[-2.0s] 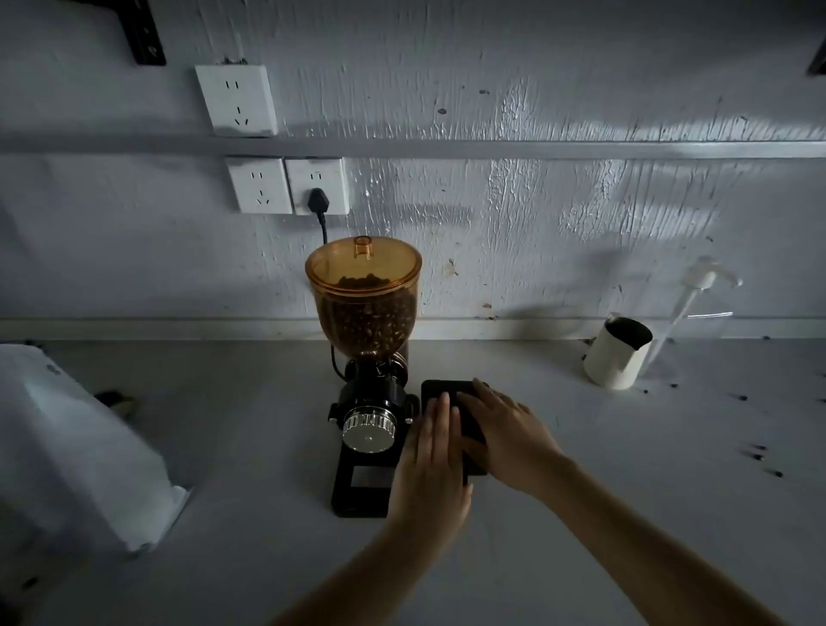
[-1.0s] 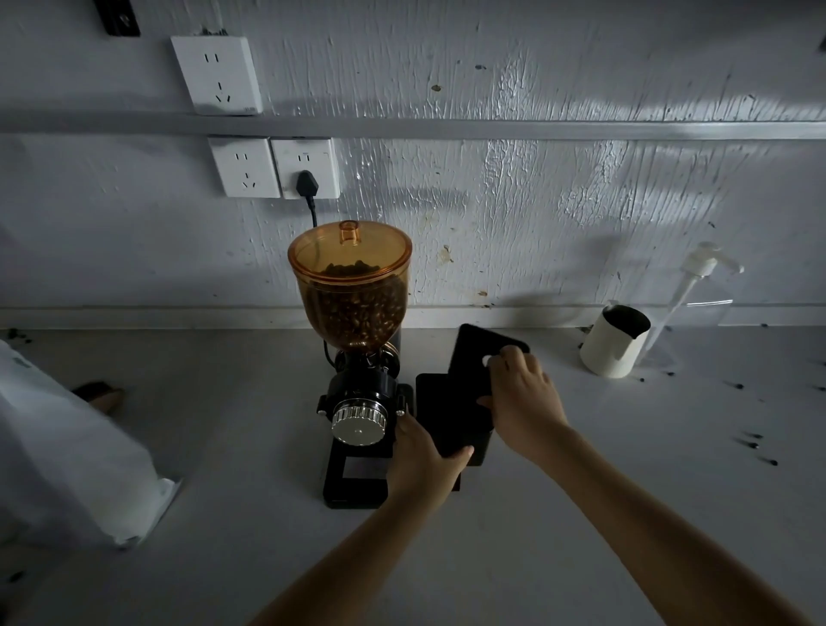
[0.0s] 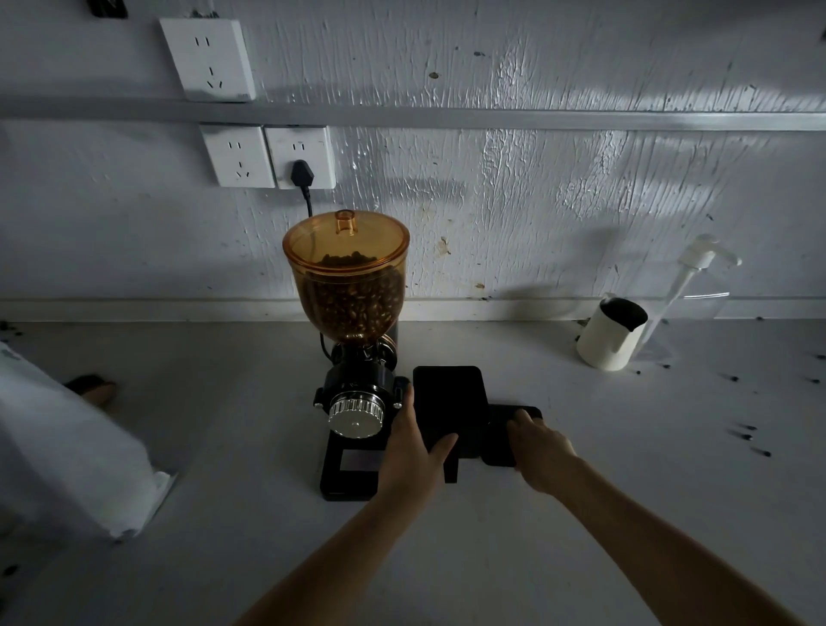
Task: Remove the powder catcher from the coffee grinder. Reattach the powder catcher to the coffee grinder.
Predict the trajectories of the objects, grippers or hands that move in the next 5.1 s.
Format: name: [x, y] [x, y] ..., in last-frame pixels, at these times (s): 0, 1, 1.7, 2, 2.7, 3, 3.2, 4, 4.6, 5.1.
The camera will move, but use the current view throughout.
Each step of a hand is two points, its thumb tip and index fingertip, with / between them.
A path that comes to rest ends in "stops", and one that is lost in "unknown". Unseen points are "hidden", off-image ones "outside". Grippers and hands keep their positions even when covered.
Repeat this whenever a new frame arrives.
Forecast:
black powder catcher box: [452, 412] [433, 454] [372, 470] [371, 467] stops
flat black lid with hole: [511, 435] hidden [464, 451] stops
left hand: [455, 431]/[410, 381] [413, 441]/[407, 443] [359, 466]/[351, 431] [358, 465]/[330, 423] [363, 456]/[343, 417] [361, 454]/[338, 409] [361, 454]/[343, 415] [357, 456]/[336, 421] stops
right hand: [518, 462]/[511, 427] [441, 435]/[467, 431] [386, 467]/[407, 435] [395, 419]/[414, 438] [381, 314]/[379, 336] [380, 311]/[363, 343] [382, 308]/[368, 342] [386, 309]/[368, 342] [395, 310]/[375, 340] [391, 313]/[386, 332]

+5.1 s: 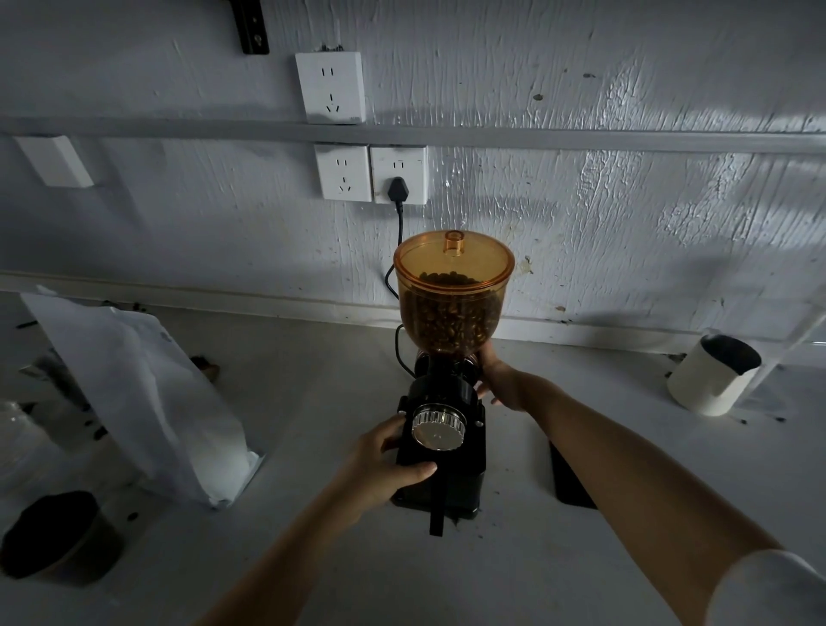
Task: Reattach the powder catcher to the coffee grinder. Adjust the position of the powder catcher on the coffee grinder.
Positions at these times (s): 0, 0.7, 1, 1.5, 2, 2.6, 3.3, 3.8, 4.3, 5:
black powder catcher box: [445, 475] [445, 474] [446, 474] [446, 475] [445, 474] [445, 473] [447, 473] [461, 470] [515, 457] [520, 433]
left hand: [433, 466]/[412, 429] [435, 466]/[415, 425] [435, 468]/[417, 421] [437, 468]/[418, 419] [434, 466]/[414, 413] [432, 467]/[411, 416] [434, 466]/[409, 412] [445, 481]/[437, 451] [506, 485]/[486, 439] [513, 453]/[488, 417]
right hand: [475, 329]/[465, 347] [473, 337]/[469, 352] [474, 333]/[462, 355] [515, 357]/[506, 388] [529, 346]/[467, 402] [538, 339]/[468, 403] [503, 398]/[501, 408] [501, 419]/[478, 444] [560, 417]/[547, 445] [561, 401]/[547, 428]

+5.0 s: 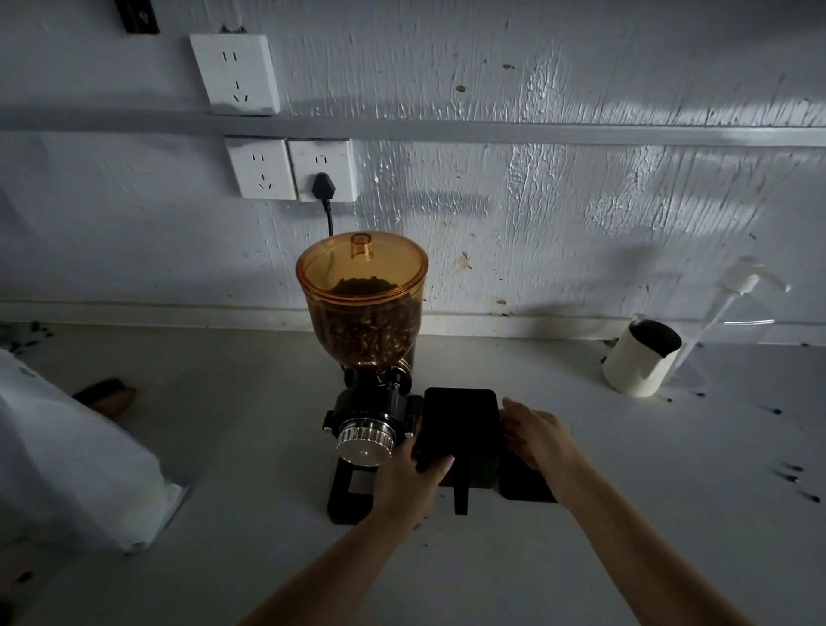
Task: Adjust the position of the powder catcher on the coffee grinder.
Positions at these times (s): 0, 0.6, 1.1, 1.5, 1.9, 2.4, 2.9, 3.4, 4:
black powder catcher box: [461, 435] [463, 437] [463, 438] [463, 443] [461, 451] [462, 453] [464, 453] [463, 455] [459, 462]
flat black lid with hole: [525, 474] [529, 465] [532, 459] [498, 386] [458, 418] stops
left hand: [454, 457]/[430, 421] [446, 450]/[427, 420] [445, 446]/[426, 421] [432, 453]/[424, 431] [420, 448]/[419, 439] [425, 450]/[421, 440] [431, 432]/[431, 410] [437, 429]/[436, 410] [439, 431]/[419, 409]
right hand: [499, 400]/[486, 428] [525, 506]/[514, 423] [520, 498]/[516, 426] [485, 420]/[483, 349] [450, 458]/[434, 383] [451, 461]/[436, 387] [453, 464]/[433, 388] [453, 462]/[432, 385] [436, 452]/[432, 390]

